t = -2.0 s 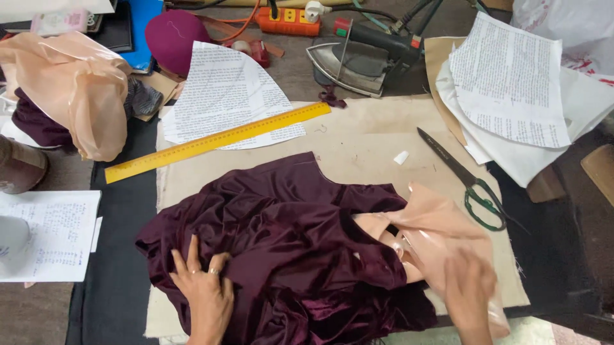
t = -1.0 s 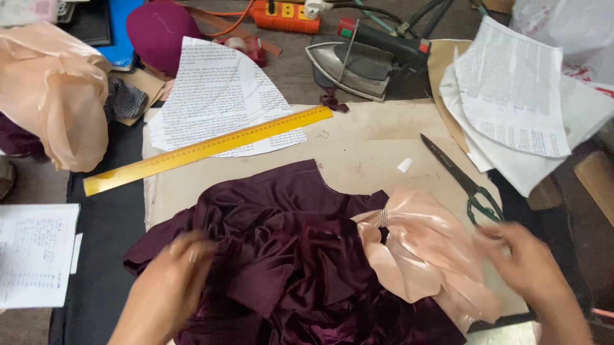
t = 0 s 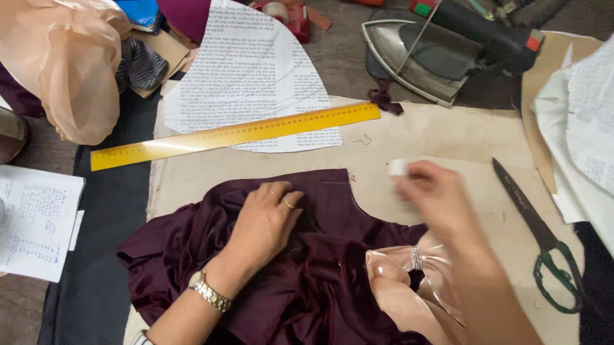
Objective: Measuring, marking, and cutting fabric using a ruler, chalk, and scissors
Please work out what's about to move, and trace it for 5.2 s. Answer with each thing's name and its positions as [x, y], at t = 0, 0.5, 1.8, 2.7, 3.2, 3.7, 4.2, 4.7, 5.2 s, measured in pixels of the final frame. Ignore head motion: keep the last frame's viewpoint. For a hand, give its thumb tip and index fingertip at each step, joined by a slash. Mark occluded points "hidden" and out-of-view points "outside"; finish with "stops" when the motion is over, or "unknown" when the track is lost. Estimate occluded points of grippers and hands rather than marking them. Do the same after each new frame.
yellow ruler: [237, 135] [238, 132] [196, 203] [199, 199] [199, 198] [199, 196] stops
white tailor's chalk: [397, 168] [382, 165] [393, 150] [372, 160] [362, 164] [337, 176] [319, 179] [329, 178] [367, 167]
left hand: [298, 216]/[301, 199] [252, 142]/[250, 120] [258, 208]/[269, 181] stops
right hand: [395, 183]/[400, 175] [379, 176]/[377, 174] [390, 153]/[387, 149] [372, 163]/[370, 157] [362, 165]/[359, 162] [340, 177]/[335, 170] [326, 183]/[319, 177] [338, 181]/[330, 177] [367, 171]/[362, 166]

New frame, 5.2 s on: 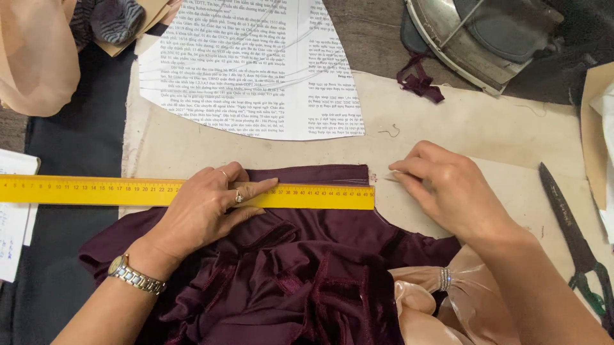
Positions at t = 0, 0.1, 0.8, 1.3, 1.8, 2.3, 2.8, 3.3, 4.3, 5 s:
burgundy satin dress with peach bow: [300, 285] [300, 285] [300, 285] [300, 285] [300, 285] [300, 285] [300, 285] [305, 315] [313, 333] outside
yellow ruler: [186, 194] [186, 194] [185, 194] [185, 192] [185, 193] [186, 192] [160, 126] [160, 140] stops
white tailor's chalk: [397, 172] [398, 169] [378, 179] [365, 180] [343, 180] [400, 169] [454, 158] stops
left hand: [259, 209]/[275, 178] [259, 210]/[275, 179] [260, 207]/[276, 176] [259, 207]/[276, 176] [258, 206]/[276, 175] [255, 206]/[272, 174] [225, 109]/[222, 69] [307, 301]/[299, 255] outside outside
right hand: [397, 176]/[391, 170] [397, 172]/[385, 164] [384, 181]/[375, 175] [371, 183]/[365, 176] [350, 183]/[343, 177] [398, 183]/[388, 180] [485, 169]/[483, 150] outside/[413, 323] outside outside

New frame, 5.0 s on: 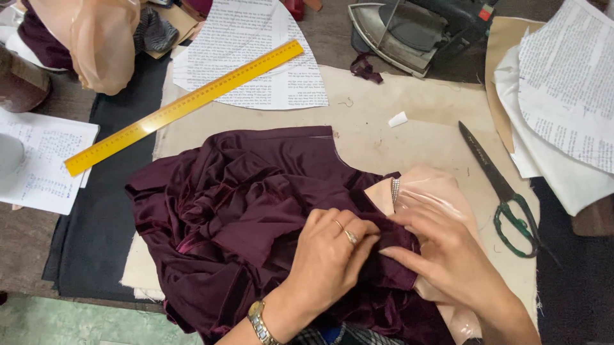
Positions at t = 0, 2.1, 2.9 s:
burgundy satin dress with peach bow: [293, 235] [244, 74] [234, 106]
left hand: [377, 236]/[374, 233] [99, 127]/[136, 107] [256, 171]/[265, 150]
right hand: [387, 251]/[387, 225] [448, 129]/[440, 113] [402, 121]/[399, 124]

